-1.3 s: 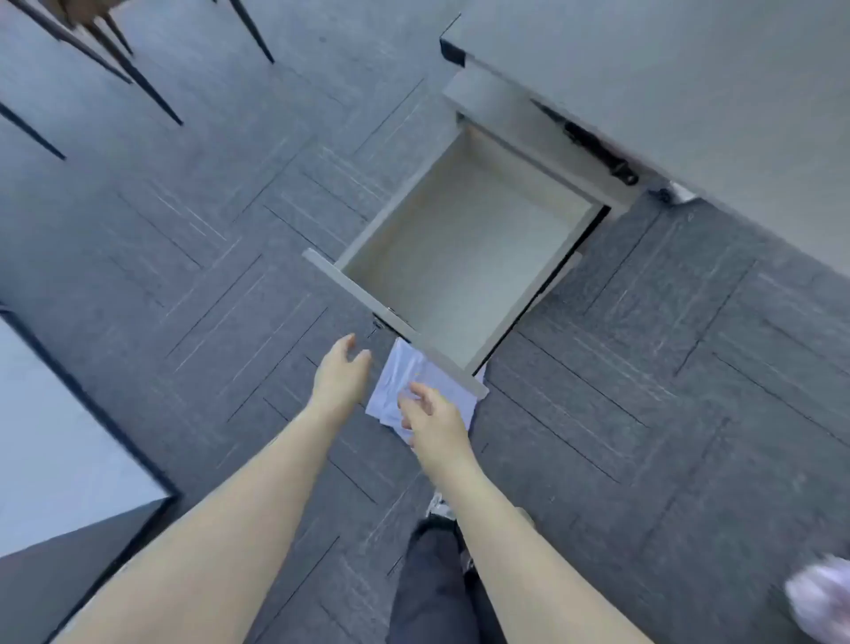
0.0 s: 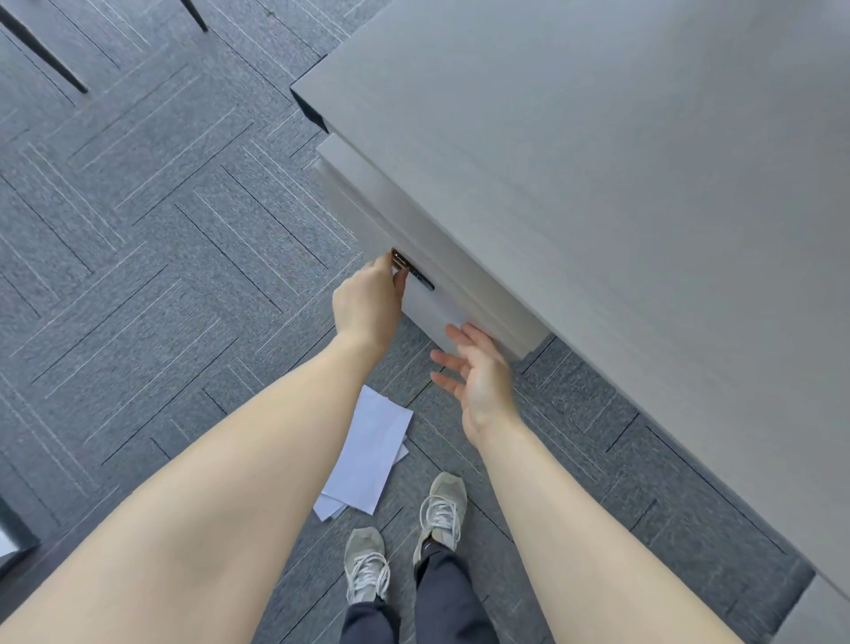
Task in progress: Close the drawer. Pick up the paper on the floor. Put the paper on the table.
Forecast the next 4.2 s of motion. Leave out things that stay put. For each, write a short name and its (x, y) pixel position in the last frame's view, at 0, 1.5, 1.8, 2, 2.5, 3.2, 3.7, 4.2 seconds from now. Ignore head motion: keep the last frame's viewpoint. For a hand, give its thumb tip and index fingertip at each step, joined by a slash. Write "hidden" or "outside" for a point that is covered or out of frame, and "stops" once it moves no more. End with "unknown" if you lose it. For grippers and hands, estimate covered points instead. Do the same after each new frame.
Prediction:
light grey cabinet drawer: (409, 281) (445, 296) (445, 296) (445, 296) (445, 296) (445, 296) (445, 296) hidden
stack of white paper: (365, 451) (365, 451) (344, 445) (346, 441) (341, 419) hidden (751, 51) outside
left hand: (401, 266)/(388, 261) (261, 431)/(263, 435) (298, 428)/(289, 430) (309, 426)/(291, 420) (298, 433)/(298, 426) unknown
right hand: (459, 341)/(457, 323) (346, 485)/(347, 476) (374, 480)/(373, 486) (367, 465)/(370, 471) (347, 451)/(349, 452) unknown

